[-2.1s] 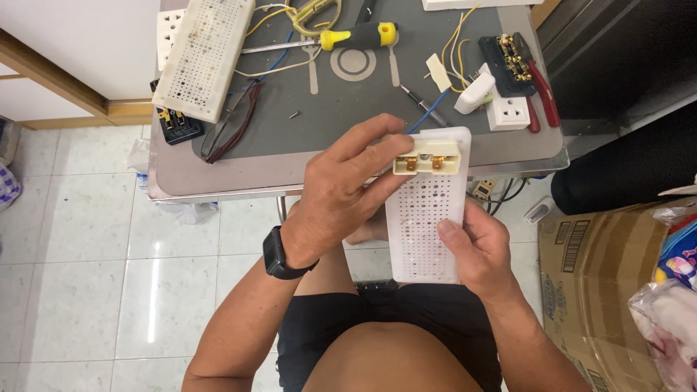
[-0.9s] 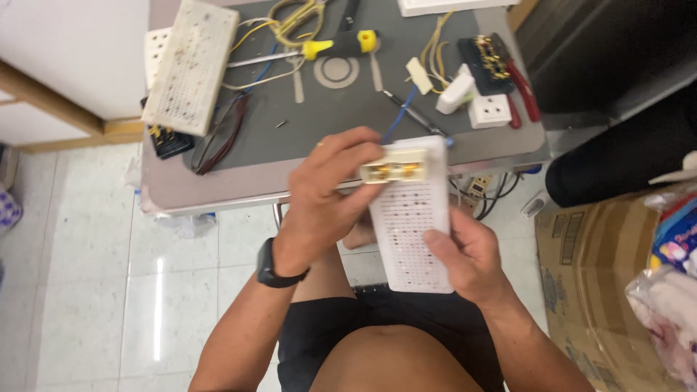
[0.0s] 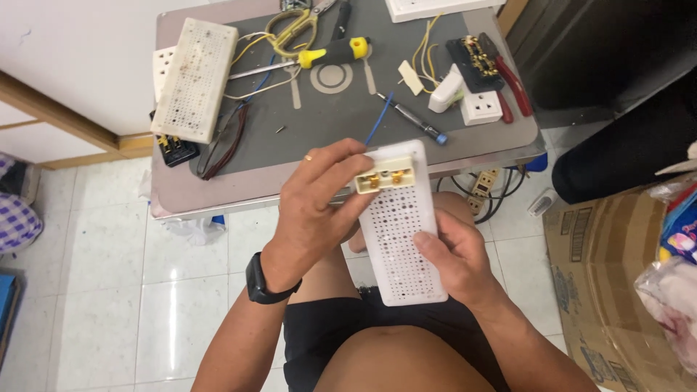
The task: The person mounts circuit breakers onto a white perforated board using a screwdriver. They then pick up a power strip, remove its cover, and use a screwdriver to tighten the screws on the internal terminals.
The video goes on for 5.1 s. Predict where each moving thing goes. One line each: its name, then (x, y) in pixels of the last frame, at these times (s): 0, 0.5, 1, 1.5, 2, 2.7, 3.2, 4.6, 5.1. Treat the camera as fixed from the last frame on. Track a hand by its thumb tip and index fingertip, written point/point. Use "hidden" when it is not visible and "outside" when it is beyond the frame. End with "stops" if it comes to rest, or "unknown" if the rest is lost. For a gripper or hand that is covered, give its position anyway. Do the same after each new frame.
white perforated board: (400, 225) (407, 218) (402, 206) (388, 197) (376, 199) (378, 202) (374, 200) (370, 198) (364, 198)
cream fuse holder with brass clips: (384, 177) (394, 169) (383, 159) (373, 149) (357, 138) (358, 139) (357, 144) (350, 137) (348, 138)
left hand: (378, 183)/(372, 165) (385, 174)/(383, 155) (375, 166)/(370, 145) (363, 156)/(362, 137) (348, 148)/(350, 130) (349, 154)/(344, 129) (347, 155)/(343, 136) (343, 145)/(336, 137) (339, 149)/(335, 129)
right hand: (418, 235)/(399, 220) (426, 231)/(408, 212) (416, 216)/(401, 204) (402, 203)/(387, 193) (380, 195)/(372, 192) (388, 195)/(379, 190) (385, 198)/(376, 192) (408, 173)/(402, 165) (286, 124)/(292, 131)

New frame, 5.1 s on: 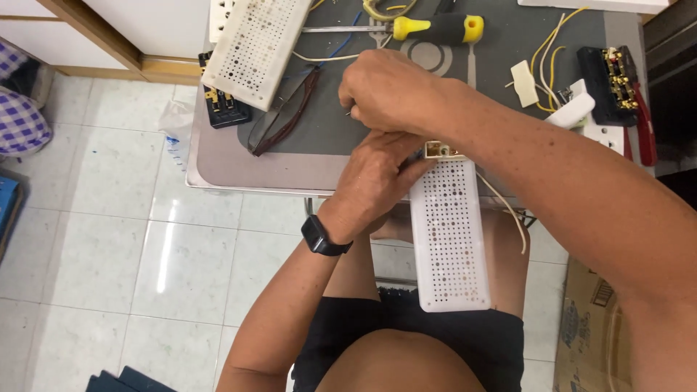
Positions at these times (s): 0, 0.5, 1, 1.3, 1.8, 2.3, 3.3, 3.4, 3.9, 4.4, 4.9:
small metal screw: (348, 113) (397, 116) (451, 118) (485, 120) (495, 135) (501, 134) (501, 134) (501, 134) (501, 134) (509, 140) (526, 144)
slim black screwdriver with blue cap: (541, 147) (541, 147) (541, 147) (541, 147) (541, 147) (543, 141) (576, 172) (576, 172) (582, 171) (594, 176) (607, 179)
left hand: (431, 160)/(432, 134) (435, 158)/(428, 145) (436, 159)/(430, 145) (438, 159)/(432, 141) (439, 159)/(439, 141) (438, 160)/(439, 141) (442, 159)/(444, 142) stops
right hand: (362, 106)/(368, 115) (450, 97)/(449, 109) (476, 85)/(468, 96) (498, 115)/(484, 122) (503, 136)/(496, 132) (527, 159)/(532, 148) (549, 176)/(556, 168) (548, 176)/(556, 168) (553, 173)/(554, 166) (557, 179)/(564, 170) (574, 183)/(579, 174)

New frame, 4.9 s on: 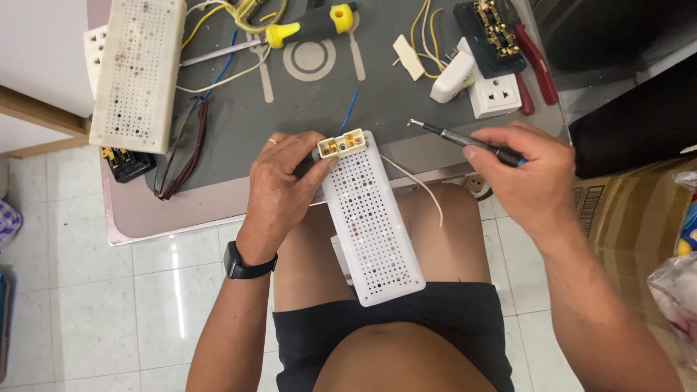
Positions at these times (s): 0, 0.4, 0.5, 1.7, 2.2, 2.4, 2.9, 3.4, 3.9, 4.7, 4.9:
white perforated board: (371, 220) (367, 218) (367, 219) (351, 207) (352, 208) stops
small metal screw: (411, 122) (399, 123) (391, 127) (318, 132) hidden hidden hidden hidden hidden hidden hidden
slim black screwdriver with blue cap: (469, 143) (444, 141) (431, 141) (311, 88) (289, 83) (275, 86) (264, 94) (260, 101) (264, 105) (270, 111) (271, 104)
left hand: (337, 158)/(330, 144) (333, 154)/(327, 145) (332, 154)/(326, 144) (325, 153)/(316, 135) stops
right hand: (472, 147)/(473, 137) (475, 139)/(477, 129) (472, 138)/(473, 127) (389, 130)/(392, 124) (376, 127)/(381, 127) (373, 125)/(377, 131) (355, 135)/(384, 141) (399, 131)/(386, 147) (377, 115)/(369, 147) (410, 109)/(387, 126) (364, 127)/(397, 114)

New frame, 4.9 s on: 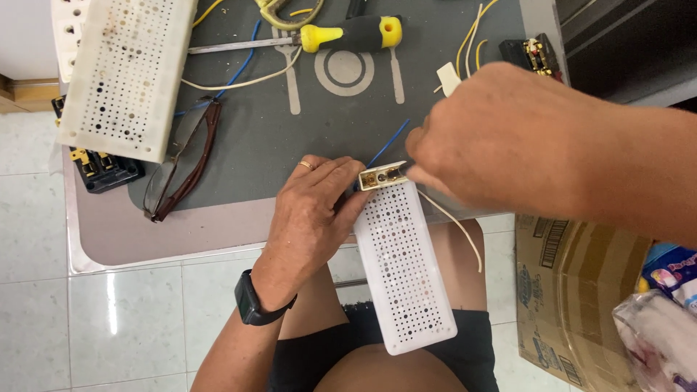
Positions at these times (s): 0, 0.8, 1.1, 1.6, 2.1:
white perforated board: (402, 261) (404, 264) (401, 267) (401, 269) (396, 277)
cream fuse holder with brass clips: (384, 175) (387, 178) (373, 180) (376, 181) (365, 186)
left hand: (373, 188)/(364, 173) (373, 190)/(365, 172) (370, 190)/(361, 173) (368, 191)/(361, 177) (365, 193)/(356, 187)
right hand: (421, 167)/(457, 157) (425, 172)/(437, 165) (430, 172)/(441, 191) (452, 169)/(454, 204) (417, 172)/(420, 181)

